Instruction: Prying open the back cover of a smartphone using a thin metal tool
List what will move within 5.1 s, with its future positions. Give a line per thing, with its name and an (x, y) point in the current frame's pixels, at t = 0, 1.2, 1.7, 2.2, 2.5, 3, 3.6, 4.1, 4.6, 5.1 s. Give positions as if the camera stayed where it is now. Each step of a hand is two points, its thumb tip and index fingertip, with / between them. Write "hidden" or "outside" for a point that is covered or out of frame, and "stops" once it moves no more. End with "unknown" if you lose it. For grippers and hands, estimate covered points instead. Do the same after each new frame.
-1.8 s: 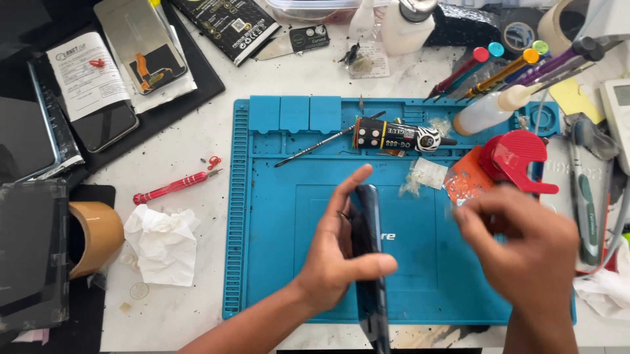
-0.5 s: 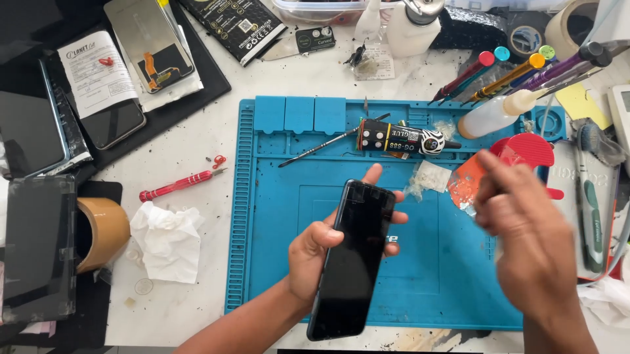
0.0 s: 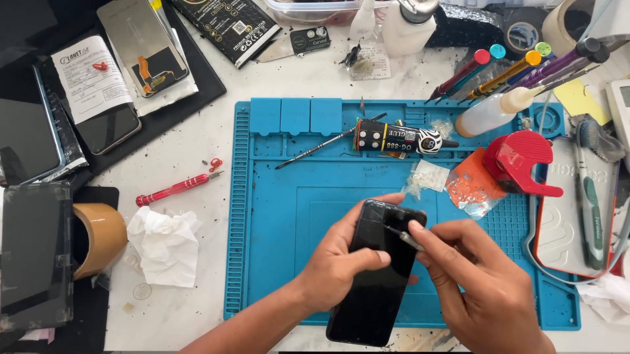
black smartphone with blue frame: (376, 273) (379, 291) (376, 295) (373, 295) (371, 296) (374, 296) (372, 294) (370, 296) stops
thin metal craft knife: (431, 253) (446, 262) (447, 268) (444, 264) (440, 260) (447, 256) (446, 268) (444, 262) (449, 267) (428, 271)
left hand: (391, 255)/(403, 197) (408, 260)/(421, 236) (408, 260)/(419, 246) (407, 256)/(410, 252) (407, 274)/(410, 249) (409, 276)/(415, 253) (406, 272)/(413, 247) (409, 275)/(413, 251) (407, 285)/(412, 268) (408, 283)/(405, 269)
right hand: (427, 254)/(415, 224) (451, 260)/(426, 258) (451, 262)/(426, 262) (444, 254)/(392, 244) (441, 251)/(389, 245) (467, 258)/(398, 245) (435, 264)/(405, 245) (438, 254)/(395, 244) (440, 266)/(403, 250) (415, 261)/(400, 252)

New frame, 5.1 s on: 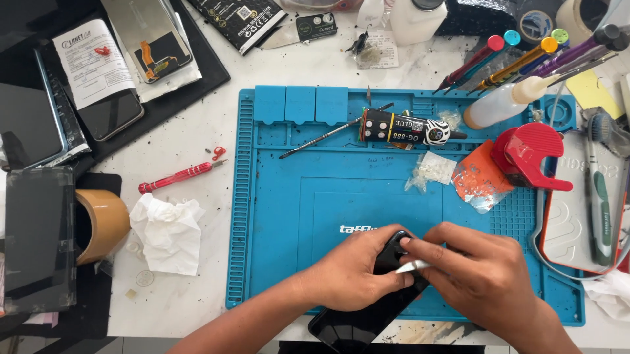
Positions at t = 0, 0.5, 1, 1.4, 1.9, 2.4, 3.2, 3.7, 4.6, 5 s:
black smartphone with blue frame: (374, 290) (374, 294) (373, 298) (375, 298) (383, 290) (417, 304) (340, 258) (380, 251) (401, 256) (394, 249)
thin metal craft knife: (433, 263) (436, 236) (444, 246) (440, 234) (445, 219) (455, 223) (542, 184) (476, 189) (495, 185) (474, 191)
left hand: (412, 275)/(409, 261) (409, 284)/(416, 265) (410, 288)/(427, 257) (411, 302)/(402, 260) (413, 298)/(402, 266) (418, 339)/(451, 277) (335, 192)/(359, 222) (394, 233)/(388, 192) (386, 217)/(405, 198) (382, 206)/(399, 200)
right hand: (420, 253)/(405, 243) (409, 232)/(424, 249) (401, 259)/(403, 241) (411, 234)/(419, 251) (431, 218)/(427, 230) (452, 226)/(442, 241) (473, 182)/(499, 186) (450, 162)/(453, 157) (460, 172)/(467, 161) (468, 186)/(451, 161)

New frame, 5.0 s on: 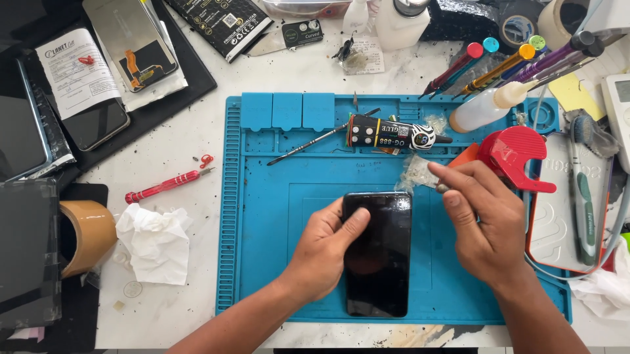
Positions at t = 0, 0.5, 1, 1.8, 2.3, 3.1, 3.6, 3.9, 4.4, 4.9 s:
thin metal craft knife: (455, 195) (451, 196) (445, 207) (424, 221) (425, 221) (431, 220) (441, 216) (432, 224) (441, 233) (433, 235)
left hand: (366, 211)/(383, 204) (371, 224)/(383, 191) (355, 200)/(376, 194) (374, 236)/(384, 177) (377, 240)/(390, 181) (376, 255)/(386, 181) (375, 257)/(383, 180) (377, 227)/(385, 186) (387, 225)/(389, 197) (385, 223)/(385, 202)
right hand: (449, 189)/(433, 164) (451, 200)/(429, 174) (438, 212)/(419, 183) (409, 221)/(402, 212) (422, 221)/(403, 219) (427, 216)/(409, 217) (426, 216)/(422, 210) (416, 223)/(415, 215) (424, 222)/(420, 224) (419, 225)/(412, 226)

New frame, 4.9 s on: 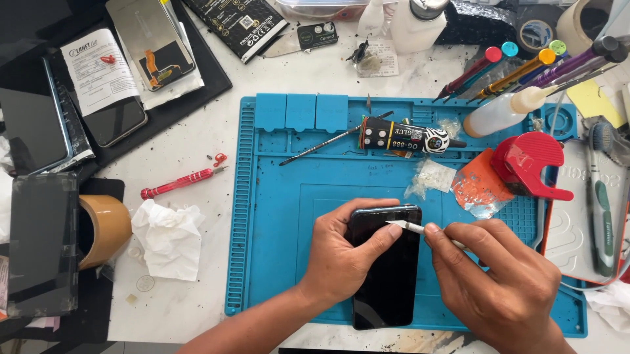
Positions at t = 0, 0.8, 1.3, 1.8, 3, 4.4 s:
thin metal craft knife: (447, 239) (445, 234) (442, 236) (443, 236) (448, 238) (437, 251)
left hand: (398, 226)/(398, 205) (399, 229)/(398, 211) (399, 238)/(400, 199) (399, 232)/(402, 207) (404, 241)/(404, 205) (368, 208)/(368, 220)
right hand: (433, 228)/(426, 230) (437, 226)/(428, 229) (432, 226)/(424, 232) (430, 228)/(423, 229) (438, 233)/(400, 213) (386, 278)/(388, 257)

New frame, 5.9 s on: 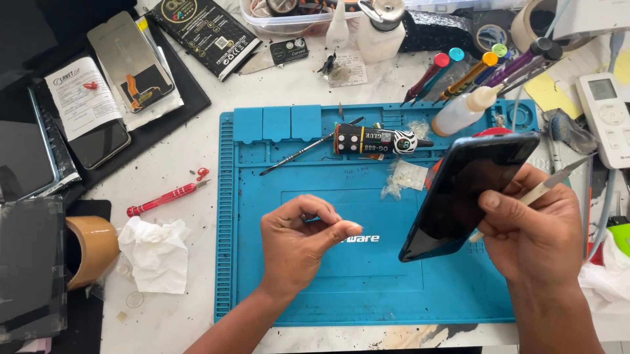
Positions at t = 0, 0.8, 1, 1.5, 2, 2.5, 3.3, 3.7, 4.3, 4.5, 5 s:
black smartphone with blue frame: (466, 197) (498, 181) (548, 164) (552, 154) (546, 153) (545, 154) (406, 239) (368, 255) (365, 250) stops
thin metal craft knife: (537, 194) (568, 188) (612, 189) outside (627, 178) (629, 177) (464, 211) (424, 213) (408, 236) (406, 241) (403, 244)
left hand: (358, 228)/(336, 225) (355, 225)/(351, 209) (366, 231)/(356, 222) (388, 205)/(382, 207) (406, 190)/(399, 188) (405, 175)/(419, 162) (393, 224)/(401, 160) (366, 213)/(377, 190) (365, 208)/(381, 199) (368, 211)/(381, 198) (375, 217)/(384, 201)
right hand: (488, 196)/(494, 189) (523, 184)/(537, 185) (571, 176)/(577, 168) (571, 162)/(606, 180) (567, 158)/(593, 166) (566, 159)/(594, 160) (417, 224)/(428, 211) (415, 212)/(397, 184) (392, 231)/(383, 209) (390, 233)/(383, 216) (390, 236)/(385, 224)

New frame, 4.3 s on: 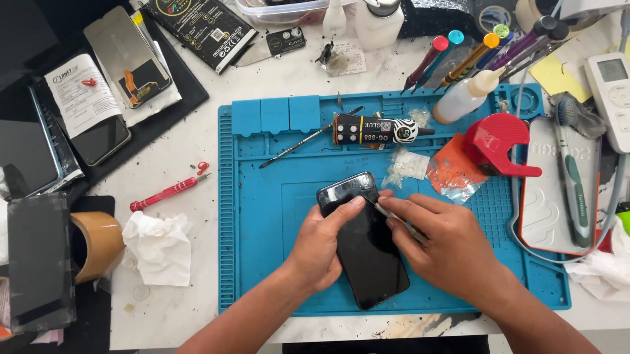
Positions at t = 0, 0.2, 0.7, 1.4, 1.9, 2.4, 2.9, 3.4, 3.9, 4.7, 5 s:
black smartphone with blue frame: (363, 240) (362, 240) (361, 240) (349, 230) (350, 232) (352, 233) (353, 234) (351, 234) (361, 234) (353, 233) (352, 235)
thin metal craft knife: (407, 225) (404, 230) (401, 233) (396, 243) (397, 233) (399, 231) (397, 231) (396, 231) (403, 229) (391, 236) (390, 234)
left hand: (362, 198)/(380, 188) (365, 201)/(379, 188) (372, 207)/(383, 191) (362, 213)/(347, 163) (367, 211)/(356, 173) (370, 210)/(359, 174) (369, 211)/(361, 177) (369, 209)/(363, 184) (377, 223)/(368, 175) (359, 222)/(360, 173) (366, 213)/(362, 175)
right hand: (391, 221)/(381, 199) (389, 223)/(381, 206) (388, 226)/(382, 213) (382, 234)/(376, 224) (386, 228)/(377, 214) (390, 225)/(380, 213) (388, 227)/(377, 213) (385, 225)/(377, 212) (397, 228)/(378, 211) (387, 238)/(381, 188) (379, 233)/(375, 213)

